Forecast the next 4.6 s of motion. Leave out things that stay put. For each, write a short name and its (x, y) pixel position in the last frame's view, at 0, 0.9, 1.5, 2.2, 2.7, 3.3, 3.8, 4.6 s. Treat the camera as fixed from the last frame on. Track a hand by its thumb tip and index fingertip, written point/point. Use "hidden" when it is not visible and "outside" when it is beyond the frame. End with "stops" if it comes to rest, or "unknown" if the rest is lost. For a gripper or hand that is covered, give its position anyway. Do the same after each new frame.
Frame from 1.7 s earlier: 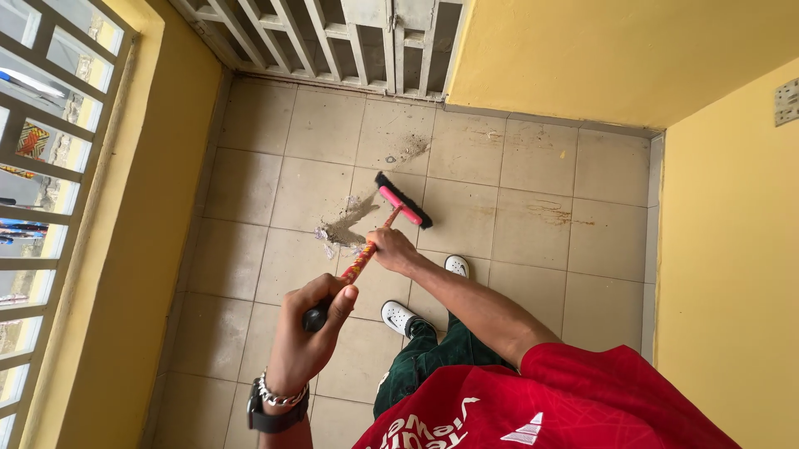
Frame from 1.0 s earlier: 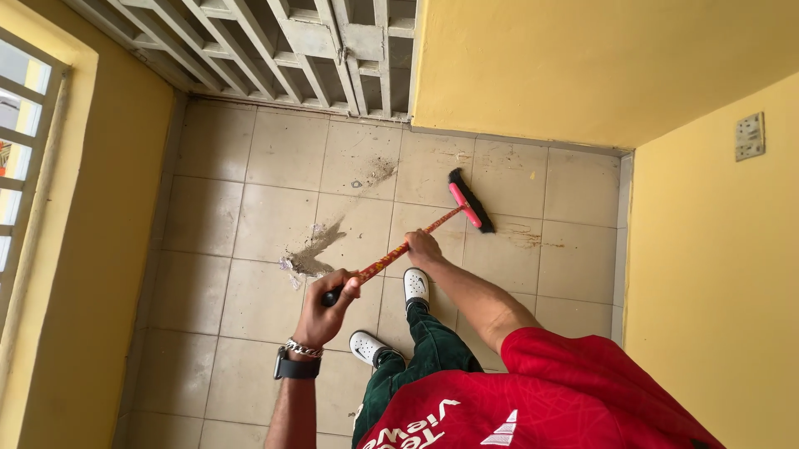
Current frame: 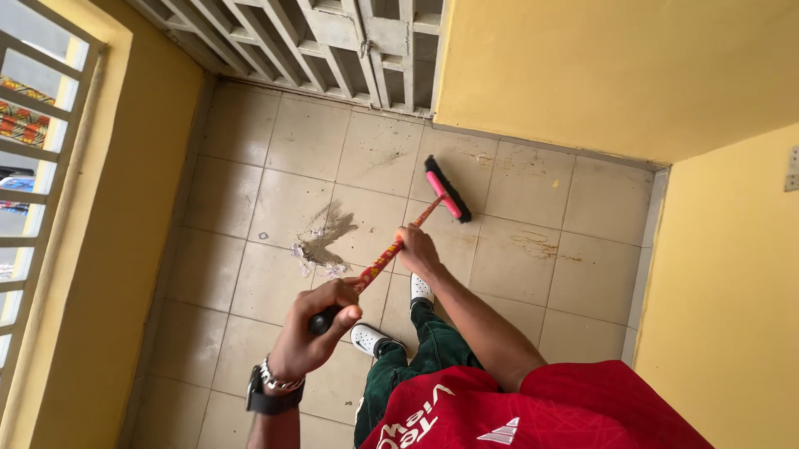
pink broom with black bristles and patterned handle: (416, 224) (504, 195) (389, 220) (436, 217) (439, 218) (325, 260) (213, 300) (381, 192)
left hand: (363, 308)/(350, 316) (440, 219)/(440, 228) (300, 299)/(307, 302) (392, 204)/(408, 192) (379, 206)/(378, 202) (251, 234)/(249, 231) (136, 294)/(127, 286) (335, 245)/(343, 239)
right hand: (400, 243)/(398, 244) (476, 211)/(475, 209) (372, 246)/(369, 242) (386, 174)/(388, 176) (397, 192)/(409, 191) (306, 215)/(317, 211) (229, 263)/(239, 253) (374, 208)/(383, 205)

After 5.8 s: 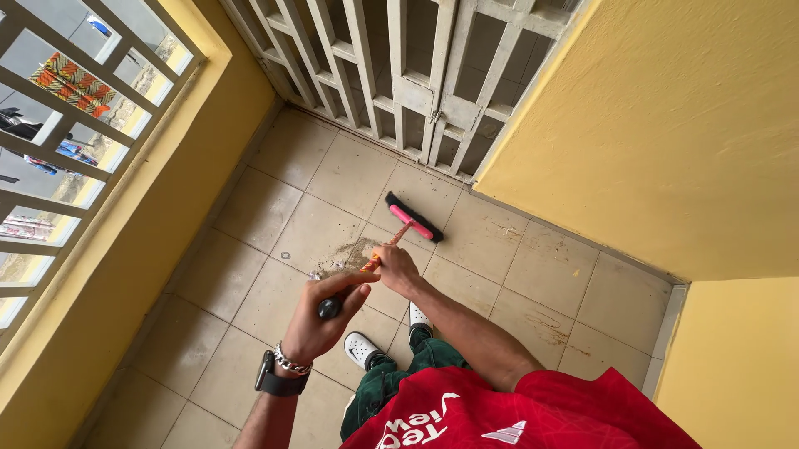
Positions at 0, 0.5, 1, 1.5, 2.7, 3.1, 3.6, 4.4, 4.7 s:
pink broom with black bristles and patterned handle: (392, 242) (417, 212) (346, 245) (332, 275) (262, 380) (319, 370) (367, 373) outside (230, 433)
left hand: (367, 288)/(375, 275) (369, 236)/(373, 236) (291, 283)/(297, 283) (279, 327)/(287, 316) outside outside outside outside outside
right hand: (373, 263)/(377, 262) (400, 229)/(402, 231) (327, 272)/(334, 275) (314, 296)/(326, 298) (259, 373)/(266, 374) (306, 357)/(314, 357) (354, 360)/(355, 355) outside/(204, 446) (243, 409)/(248, 407)

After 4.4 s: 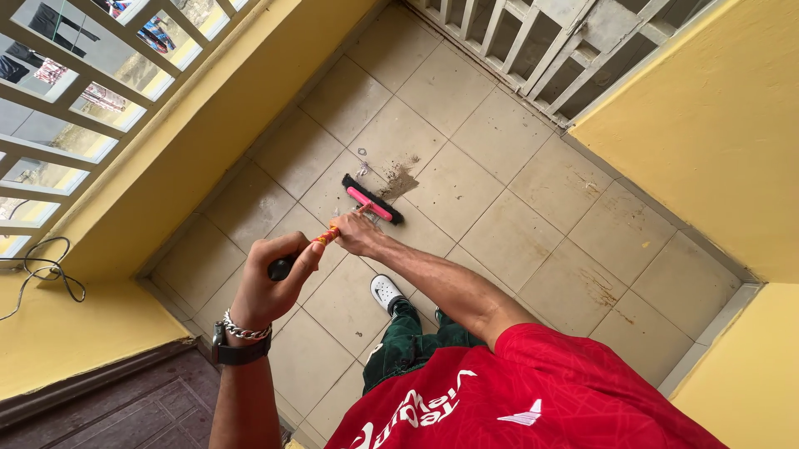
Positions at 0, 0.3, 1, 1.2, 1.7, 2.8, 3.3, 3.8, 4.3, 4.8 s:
pink broom with black bristles and patterned handle: (358, 213) (404, 200) (350, 211) (329, 212) (462, 173) (480, 138) (532, 114) (542, 115) (432, 85) (413, 55)
left hand: (317, 247)/(310, 268) (351, 208)/(341, 227) (276, 226)/(270, 250) (263, 227)/(260, 249) (435, 187)/(417, 202) (433, 127)/(429, 155) (506, 88)/(494, 104) (504, 66)/(487, 89) (371, 32)/(361, 65) (374, 14)/(364, 49)
right hand: (334, 233)/(339, 234) (380, 213)/(384, 213) (333, 225)/(336, 227) (313, 226)/(318, 230) (430, 190)/(431, 192) (435, 166)/(432, 168) (481, 146)/(481, 147) (498, 144)/(497, 143) (394, 124)/(395, 130) (383, 100)/(380, 106)

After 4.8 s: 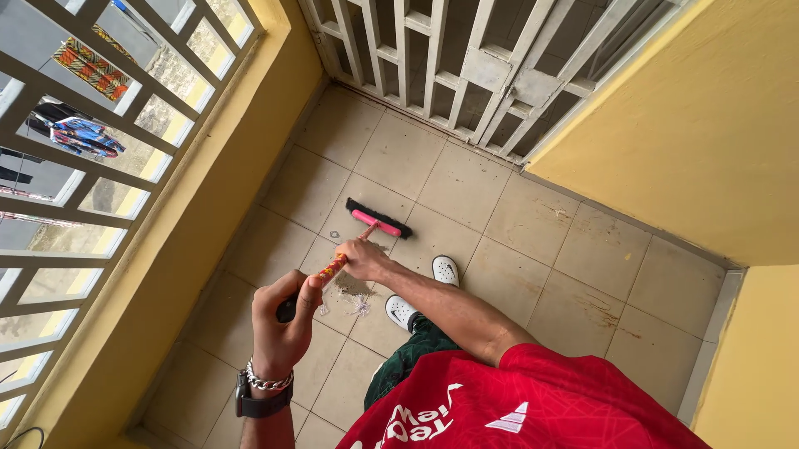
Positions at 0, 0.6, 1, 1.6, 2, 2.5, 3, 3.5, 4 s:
pink broom with black bristles and patterned handle: (362, 238) (495, 189) (472, 126) (374, 122) (345, 163) (377, 155) (349, 226) (330, 204) (409, 123)
left hand: (314, 277)/(313, 302) (460, 178)/(447, 199) (431, 112)/(426, 138) (332, 127)/(342, 154) (305, 152)/(318, 182) (338, 175)/(339, 205) (276, 247)/(285, 275) (290, 234)/(291, 268) (344, 114)/(341, 144)
right hand: (343, 259)/(342, 263) (468, 206)/(465, 209) (447, 159)/(444, 163) (365, 167)/(364, 171) (340, 215)/(342, 216) (366, 190)/(368, 193) (337, 256)/(340, 258) (324, 237)/(324, 241) (395, 158)/(392, 158)

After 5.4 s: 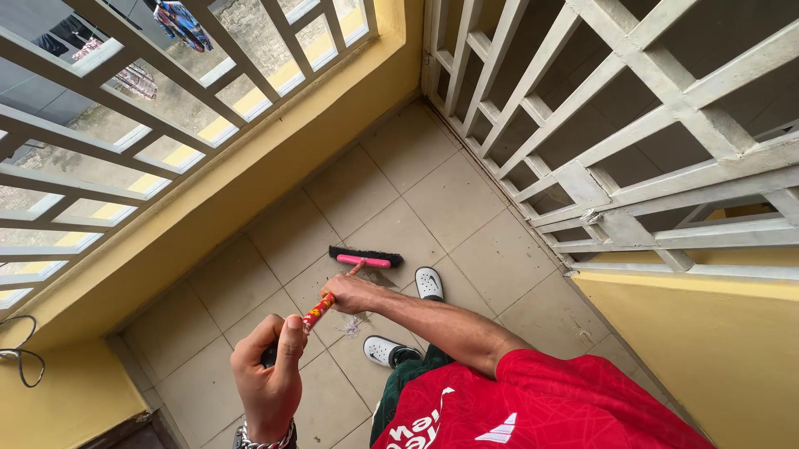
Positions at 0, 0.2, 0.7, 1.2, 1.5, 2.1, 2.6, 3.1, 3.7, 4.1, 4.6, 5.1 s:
pink broom with black bristles and patterned handle: (350, 273) (360, 266) (353, 317) (285, 399) (316, 388) (436, 367) (325, 354) (403, 304) (393, 169) (360, 126) (341, 126) (297, 209)
left hand: (292, 317)/(290, 351) (293, 333)/(295, 362) (272, 397)/(276, 423) outside outside (363, 406)/(350, 431) outside (308, 350)/(303, 372) (297, 159)/(291, 186) (247, 119)/(255, 144) (235, 143)/(244, 165) (203, 282)/(222, 300)
right hand: (330, 302)/(332, 303) (345, 286)/(343, 286) (346, 321)/(346, 322) (279, 397)/(277, 397) (308, 381)/(306, 379) (410, 348)/(408, 348) (313, 347)/(313, 349) (387, 296)/(383, 293) (380, 187)/(379, 186) (356, 152)/(356, 153) (344, 156)/(343, 159) (311, 238)/(308, 242)

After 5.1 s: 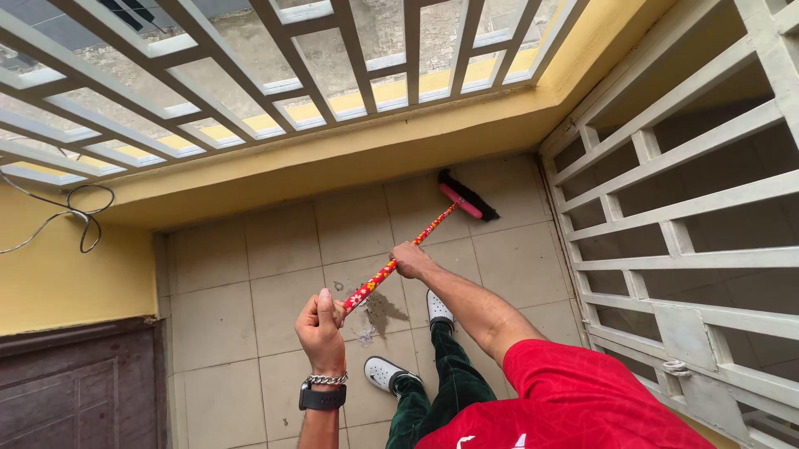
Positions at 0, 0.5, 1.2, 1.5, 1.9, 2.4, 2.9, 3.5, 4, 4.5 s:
pink broom with black bristles and patterned handle: (416, 242) (325, 357) (367, 404) (361, 408) (319, 447) (420, 427) outside outside outside outside
left hand: (323, 292)/(331, 318) outside outside outside outside outside outside outside outside outside
right hand: (401, 264)/(396, 265) (319, 361)/(312, 364) (365, 383)/(363, 378) (353, 387)/(353, 384) (317, 425)/(317, 424) (399, 398)/(401, 394) (366, 439)/(363, 438) outside outside outside

